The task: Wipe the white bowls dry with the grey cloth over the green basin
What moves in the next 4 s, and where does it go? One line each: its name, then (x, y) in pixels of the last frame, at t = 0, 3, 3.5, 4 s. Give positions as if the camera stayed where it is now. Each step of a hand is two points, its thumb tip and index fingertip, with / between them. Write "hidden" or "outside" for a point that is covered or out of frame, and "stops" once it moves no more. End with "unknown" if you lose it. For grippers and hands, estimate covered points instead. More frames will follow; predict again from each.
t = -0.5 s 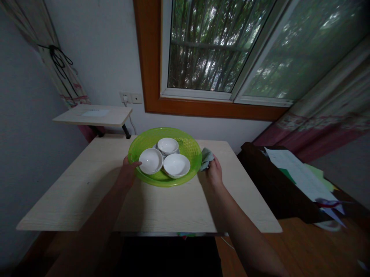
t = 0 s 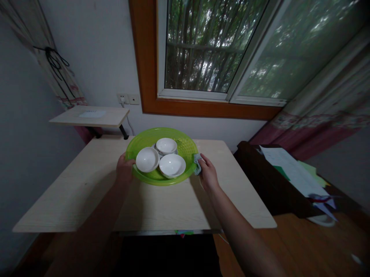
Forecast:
right hand: (199, 159)/(200, 154) (189, 164)/(189, 162) (189, 160)/(190, 158) (192, 161)/(192, 160)

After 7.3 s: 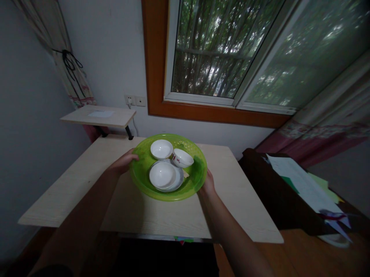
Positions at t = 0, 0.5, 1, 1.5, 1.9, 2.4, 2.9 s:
left hand: (141, 160)/(147, 151) (142, 171)/(135, 164) (140, 167)/(137, 158) (140, 158)/(139, 151) (147, 176)/(138, 168) (139, 165)/(142, 155) (142, 165)/(135, 156)

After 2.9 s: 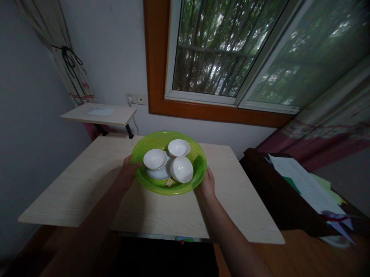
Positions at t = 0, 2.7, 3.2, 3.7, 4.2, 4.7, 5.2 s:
grey cloth: hidden hidden hidden (212, 161) (203, 156) (196, 145) (192, 141)
left hand: (143, 164)/(136, 155) (151, 175)/(133, 166) (143, 165)/(137, 149) unknown
right hand: (201, 166)/(199, 162) (201, 167)/(199, 163) (201, 163)/(200, 160) (216, 158)/(214, 156) (204, 156)/(206, 150) (196, 145)/(197, 145) (192, 143)/(192, 140)

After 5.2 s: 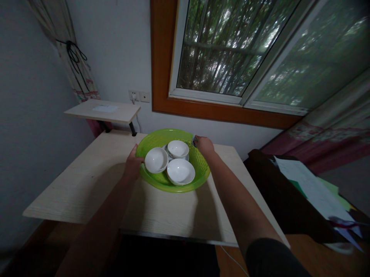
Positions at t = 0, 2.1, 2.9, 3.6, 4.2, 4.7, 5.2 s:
grey cloth: (195, 141) (205, 158) (203, 157) (197, 177) (182, 184) (190, 178) (187, 180)
right hand: (196, 142)/(196, 140) (206, 160)/(206, 157) (204, 159)/(201, 158) (195, 179)/(198, 184) (180, 187)/(187, 191) (191, 177)/(197, 183) (189, 181)/(195, 186)

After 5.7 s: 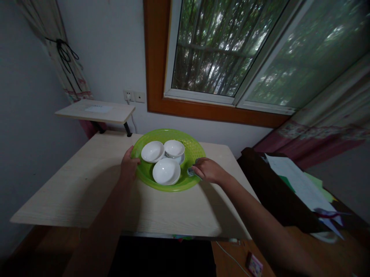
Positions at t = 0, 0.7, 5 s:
grey cloth: (191, 171) (185, 185) (179, 185)
left hand: (141, 160)/(133, 146) (141, 159)/(135, 145) (146, 165)/(145, 160)
right hand: (191, 169)/(197, 174) (185, 197)/(191, 190) (188, 199)/(185, 190)

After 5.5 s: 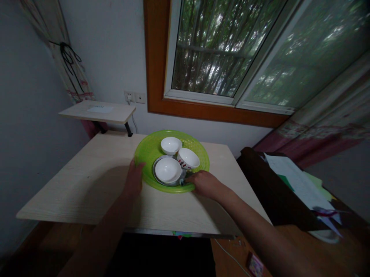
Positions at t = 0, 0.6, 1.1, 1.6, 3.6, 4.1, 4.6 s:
green plastic basin with white bowls: (172, 162) (172, 162) (174, 163) (175, 163) (179, 168) stops
grey cloth: (183, 178) (184, 183) (192, 177) (190, 181) (172, 189) (183, 191) (198, 184)
left hand: (147, 163)/(144, 157) (147, 165)/(144, 161) (146, 161)/(146, 156) (150, 167)/(147, 160) (153, 171)/(149, 166) (152, 171)/(149, 164) (150, 164)/(149, 157)
right hand: (193, 189)/(190, 187) (194, 190)/(192, 190) (204, 181)/(198, 180) (204, 185)/(197, 185) (177, 214)/(173, 198) (194, 212)/(186, 196) (201, 185)/(206, 188)

